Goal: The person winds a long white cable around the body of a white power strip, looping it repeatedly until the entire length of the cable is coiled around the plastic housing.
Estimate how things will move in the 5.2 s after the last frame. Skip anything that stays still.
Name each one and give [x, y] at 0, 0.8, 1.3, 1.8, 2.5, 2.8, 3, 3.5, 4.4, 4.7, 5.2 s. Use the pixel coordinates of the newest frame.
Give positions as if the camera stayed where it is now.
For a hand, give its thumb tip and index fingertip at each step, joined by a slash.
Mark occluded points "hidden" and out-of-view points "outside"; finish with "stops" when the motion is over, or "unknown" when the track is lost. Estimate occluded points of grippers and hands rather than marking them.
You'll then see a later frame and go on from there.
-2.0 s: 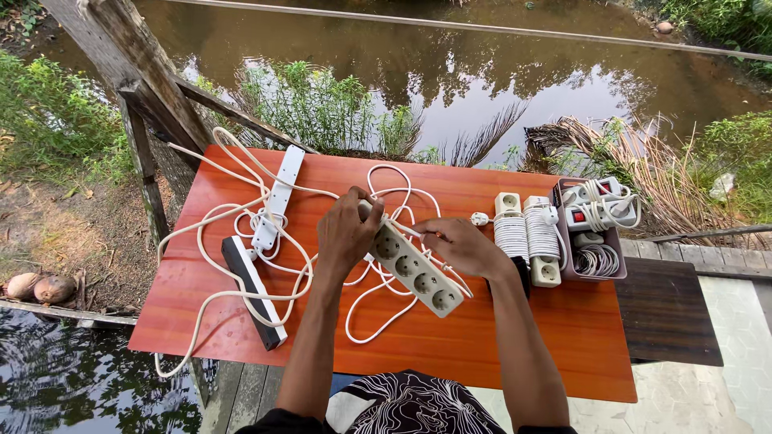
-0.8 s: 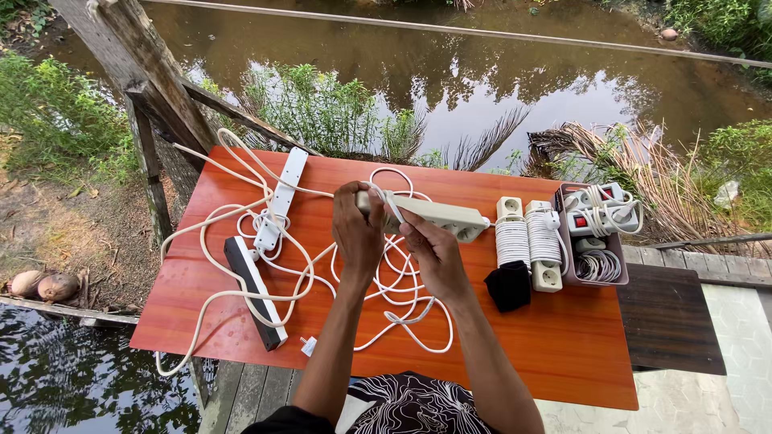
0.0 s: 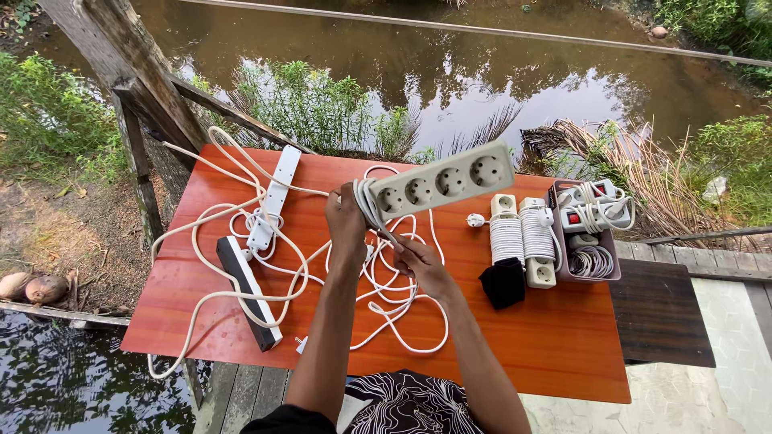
off-white power strip with long white cable: [432, 184] [437, 271] [398, 231] [394, 203] [426, 195] [428, 206] [443, 250] [421, 263] [406, 258] [401, 268] [397, 208]
left hand: [348, 180]/[361, 194] [382, 203]/[385, 217] [379, 196]/[357, 197] [347, 177]/[333, 182] [343, 180]/[351, 194] [347, 184]/[356, 202] [372, 194]/[376, 211] [386, 208]/[370, 211] [373, 205]/[359, 210] [378, 214]/[360, 214] [357, 179]/[342, 182]
right hand: [399, 248]/[384, 241] [434, 227]/[435, 226] [408, 228]/[411, 224] [387, 236]/[383, 214] [404, 251]/[393, 239] [424, 245]/[416, 233] [428, 227]/[423, 223] [407, 226]/[423, 224] [404, 225]/[416, 226] [409, 236]/[417, 236] [399, 226]/[395, 202]

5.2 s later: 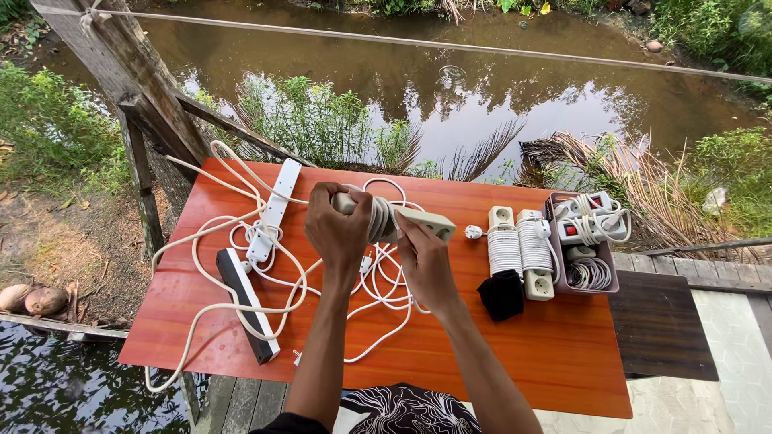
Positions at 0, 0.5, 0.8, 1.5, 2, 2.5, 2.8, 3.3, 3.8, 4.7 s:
off-white power strip with long white cable: [396, 218] [419, 200] [434, 191] [447, 200] [444, 207] [448, 202] [447, 204] [449, 206] [454, 211] [445, 210]
left hand: [356, 189]/[341, 192] [340, 193]/[343, 199] [360, 207]/[381, 213] [373, 222]/[384, 210] [374, 223]/[396, 219] [380, 221]/[398, 217] [380, 220]/[397, 224] [390, 219]/[402, 225] [392, 221]/[405, 230] [397, 227]/[396, 228]
right hand: [397, 235]/[393, 212] [395, 246]/[394, 219] [386, 261]/[404, 218] [405, 257]/[418, 223] [404, 267]/[414, 233] [406, 267]/[418, 234] [404, 270]/[414, 239] [407, 270]/[416, 241] [407, 272]/[422, 243] [404, 276]/[417, 244]

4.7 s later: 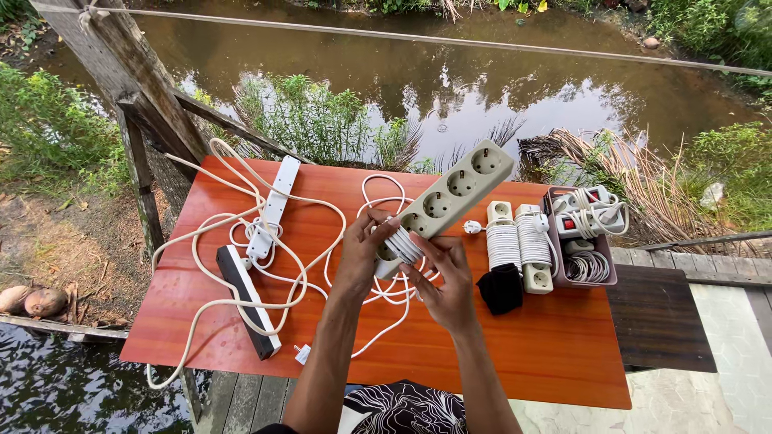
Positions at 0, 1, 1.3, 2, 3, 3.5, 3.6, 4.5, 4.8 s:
off-white power strip with long white cable: [442, 205] [441, 201] [438, 199] [444, 203] [494, 208] [479, 200] [475, 199] [457, 232] [449, 226]
left hand: [394, 223]/[394, 224] [386, 218]/[403, 222] [380, 217]/[398, 219] [386, 218]/[403, 226] [431, 277]/[433, 212] [428, 242]/[419, 197] [429, 240]/[419, 199] [405, 261]/[410, 234] [414, 278]/[401, 232]
right hand: [402, 271]/[415, 239] [415, 269]/[433, 229] [414, 260]/[433, 230] [427, 264]/[441, 237] [449, 241]/[496, 207] [422, 242]/[478, 205] [420, 244]/[475, 203] [431, 264]/[422, 255] [428, 260]/[425, 253]

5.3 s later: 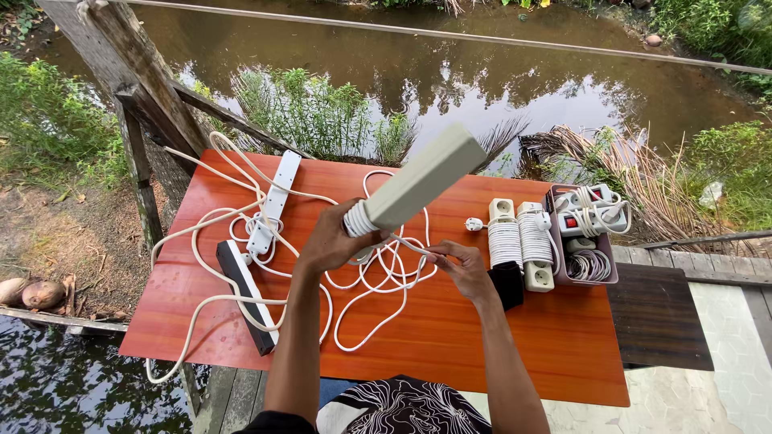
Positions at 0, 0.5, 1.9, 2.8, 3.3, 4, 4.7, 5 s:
off-white power strip with long white cable: [408, 190] [429, 250] [397, 185] [405, 175] [431, 261] [388, 194] [409, 201] [413, 205]
left hand: [386, 237]/[378, 216] [379, 278]/[388, 248] [376, 224]/[366, 172] [381, 224]/[359, 179] [375, 281]/[394, 240] [363, 233]/[353, 182] [388, 249]/[374, 204] [390, 254]/[378, 210]
right hand: [433, 260]/[427, 256] [438, 231]/[450, 230] [394, 260]/[387, 239] [428, 263]/[414, 264] [441, 224]/[443, 221] [385, 260]/[377, 237] [428, 257]/[416, 246] [426, 257]/[417, 248]

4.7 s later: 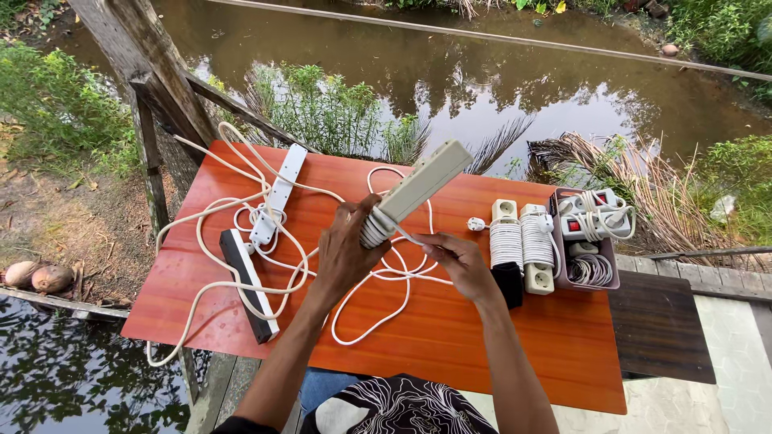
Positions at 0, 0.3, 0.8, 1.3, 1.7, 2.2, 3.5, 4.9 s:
off-white power strip with long white cable: [410, 194] [414, 198] [408, 199] [391, 175] [399, 184] [406, 213] [381, 202] [392, 195]
left hand: [388, 241]/[376, 195] [390, 245]/[379, 201] [379, 236]/[370, 191] [372, 223]/[354, 182] [373, 232]/[361, 186] [370, 254]/[373, 205] [345, 227]/[349, 193] [355, 222]/[370, 190]
right hand: [428, 251]/[417, 239] [426, 251]/[418, 242] [386, 279]/[379, 267] [408, 254]/[398, 238] [409, 250]/[407, 258] [438, 244]/[432, 247] [405, 222]/[414, 227] [413, 255]/[416, 245]

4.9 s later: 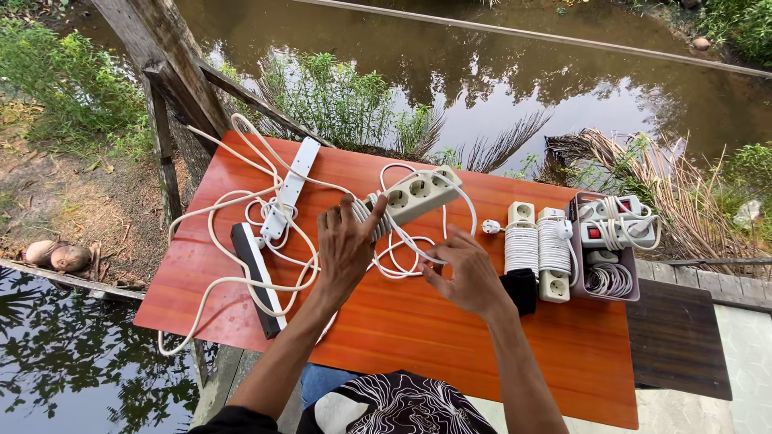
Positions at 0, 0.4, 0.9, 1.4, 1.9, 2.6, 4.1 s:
off-white power strip with long white cable: [405, 200] [386, 187] [376, 163] [440, 176] [443, 179] [433, 195] [409, 171]
left hand: [366, 226]/[383, 194] [357, 217]/[363, 185] [364, 208]/[346, 166] [427, 226]/[405, 182] [441, 232]/[414, 196] [438, 247]/[405, 214] [394, 254]/[370, 182]
right hand: [425, 263]/[428, 253] [446, 250]/[454, 256] [421, 272]/[440, 289] [457, 227]/[455, 210] [450, 222]/[451, 217] [443, 230]/[432, 213] [389, 247]/[411, 206]

